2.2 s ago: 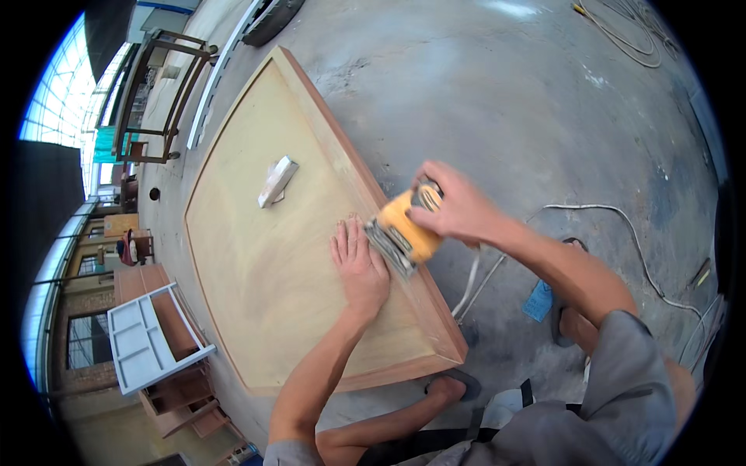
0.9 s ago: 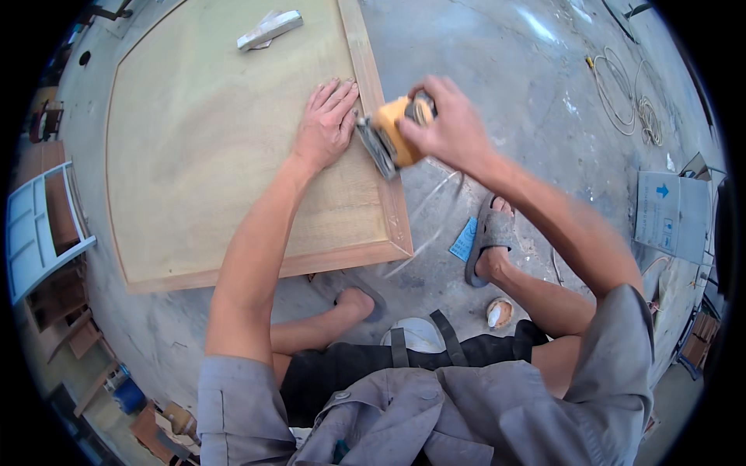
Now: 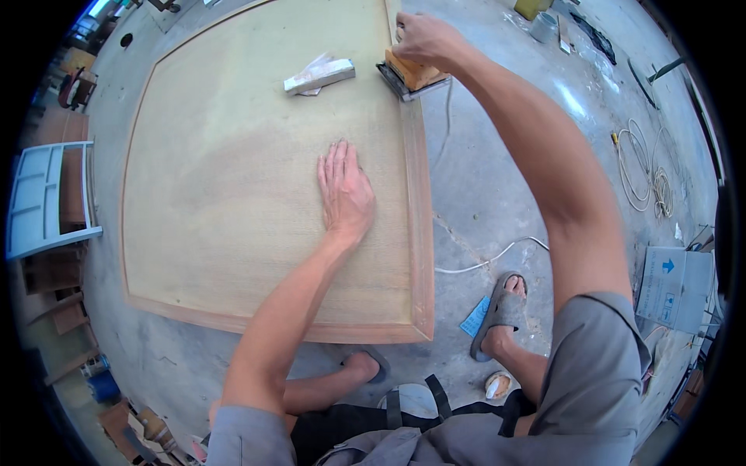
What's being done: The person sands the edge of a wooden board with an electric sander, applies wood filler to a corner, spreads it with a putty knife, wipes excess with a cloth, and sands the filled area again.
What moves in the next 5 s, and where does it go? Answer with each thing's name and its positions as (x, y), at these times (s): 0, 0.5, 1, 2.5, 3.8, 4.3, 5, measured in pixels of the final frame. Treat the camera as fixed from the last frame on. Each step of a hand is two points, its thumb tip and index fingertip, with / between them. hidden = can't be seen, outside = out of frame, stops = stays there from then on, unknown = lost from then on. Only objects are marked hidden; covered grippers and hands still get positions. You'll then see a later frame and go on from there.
orange electric palm sander: (411, 70) (416, 158) (403, 98) (491, 213) (478, 219) stops
small white glue bottle: (494, 386) (494, 386) (494, 386) (494, 386) (494, 386) (490, 380) (603, 311)
left hand: (357, 170)/(349, 145) (336, 189)/(335, 163) (319, 215)/(317, 186) (314, 201)/(312, 175) (286, 205)/(285, 182) (200, 248)/(198, 234) (285, 218)/(279, 195)
right hand: (397, 49)/(406, 31) (413, 140)/(410, 114) (395, 77)/(396, 55) (491, 206)/(507, 189) (517, 404)/(524, 399) (471, 385)/(492, 375) (593, 311)/(598, 304)

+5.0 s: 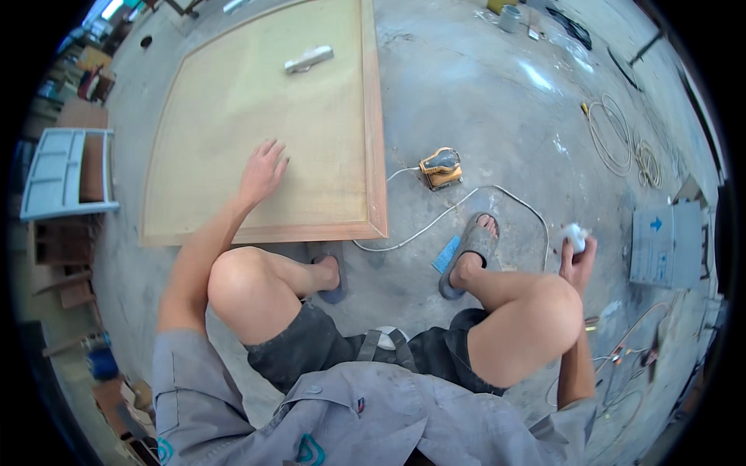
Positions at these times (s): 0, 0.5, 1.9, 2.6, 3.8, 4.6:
small white glue bottle: (575, 238) (426, 206) (404, 220) (400, 206) (403, 174) (401, 158)
left hand: (284, 161)/(281, 144) (298, 141)/(295, 122) unknown
right hand: (565, 242)/(571, 237) (438, 227)/(433, 212) (421, 243)/(420, 232) (417, 228)/(419, 221) (414, 192)/(420, 190) (407, 171)/(416, 172)

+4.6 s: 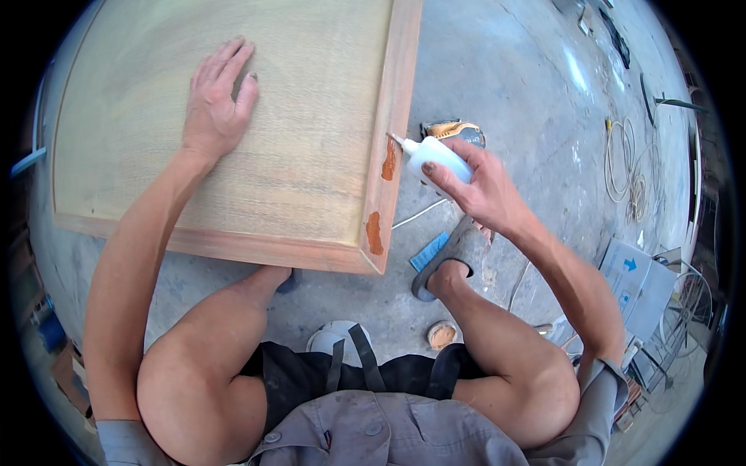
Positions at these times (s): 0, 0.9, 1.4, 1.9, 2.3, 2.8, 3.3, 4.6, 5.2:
small white glue bottle: (437, 162) (416, 243) (522, 256) (494, 294) (503, 286) stops
left hand: (247, 76)/(247, 46) (247, 79)/(245, 49) (232, 67)/(238, 38) (231, 63)/(237, 36) (219, 68)/(220, 37) (250, 77)/(250, 49) (264, 69)/(263, 40) stops
right hand: (427, 169)/(432, 161) (415, 254)/(416, 233) (507, 257)/(517, 251) (481, 294)/(489, 295) (426, 329)/(425, 325) (455, 327)/(456, 327) (478, 228)/(480, 222) (391, 226)/(395, 221) (397, 233)/(402, 227)

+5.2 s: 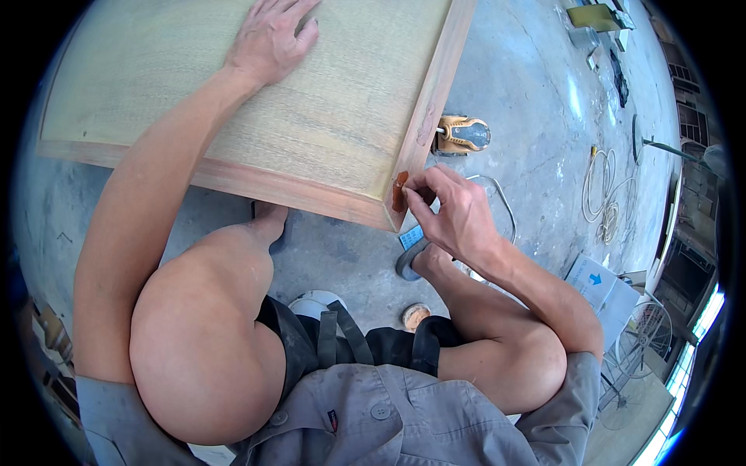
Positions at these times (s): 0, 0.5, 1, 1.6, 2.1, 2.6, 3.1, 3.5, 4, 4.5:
small white glue bottle: (477, 275) (477, 275) (477, 275) (477, 275) (477, 275) (477, 275) (475, 276) (423, 321) (427, 315) (427, 315)
left hand: (311, 22)/outside (314, 19)/outside (320, 16)/outside (313, 22)/outside (261, 10)/outside (258, 12)/outside (259, 15)/outside (266, 7)/outside (251, 9)/outside (272, 8)/outside
right hand: (412, 194)/(418, 189) (410, 192)/(414, 186) (429, 223)/(427, 217) (526, 197)/(526, 193) (433, 333)/(433, 333) (462, 284)/(468, 288) (463, 269)/(469, 276) (409, 319)/(416, 320) (468, 327)/(476, 328) (471, 314)/(472, 311)

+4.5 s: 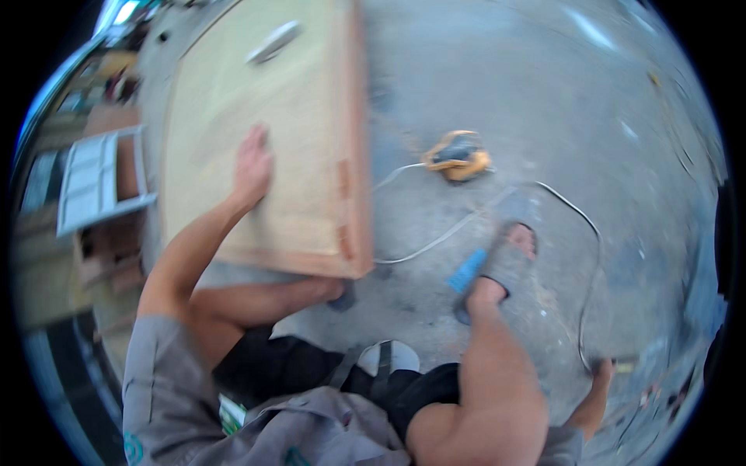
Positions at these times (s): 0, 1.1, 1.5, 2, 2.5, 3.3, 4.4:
yellow utility knife: (624, 367) (624, 367) (624, 367) (650, 327) (692, 217) (392, 316) (353, 269)
left hand: (263, 154)/(261, 128) (283, 159)/(279, 137) (251, 172)/(245, 152) (274, 166)/(269, 146) (280, 159)/(273, 141) stops
right hand: (607, 354)/(609, 350) (595, 359)/(595, 359) (578, 365)/(584, 359) (581, 337)/(586, 336) (671, 233)/(668, 228) (435, 299)/(426, 281) (413, 285)/(383, 259)

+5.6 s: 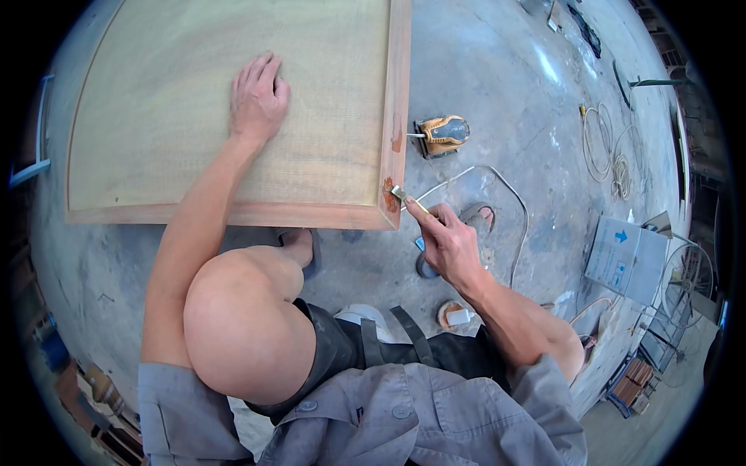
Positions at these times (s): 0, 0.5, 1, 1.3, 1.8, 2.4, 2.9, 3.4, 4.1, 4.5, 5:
yellow utility knife: (413, 204) (409, 194) (412, 205) (410, 207) (409, 201) (391, 256) stops
blue plastic scraper card: (420, 243) (420, 243) (420, 243) (420, 243) (420, 243) (420, 243) (424, 246) (429, 256) (426, 243) (440, 219) (423, 220)
left hand: (277, 78)/(275, 57) (278, 77)/(276, 57) (276, 77)/(275, 57) (275, 77)/(274, 57) (278, 77)/(277, 55) (273, 78)/(271, 57) (277, 80)/(276, 60) (289, 77)/(286, 57) (296, 82)/(288, 61) (300, 80)/(294, 58) (279, 77)/(278, 57)
right hand: (428, 228)/(409, 201) (426, 218)/(407, 191) (429, 229)/(409, 203) (426, 231)/(406, 203) (425, 226)/(409, 199) (395, 265)/(397, 253) (422, 226)/(453, 210) (438, 245)/(449, 227) (440, 236)/(440, 227) (446, 220)/(446, 208) (423, 232)/(425, 203)

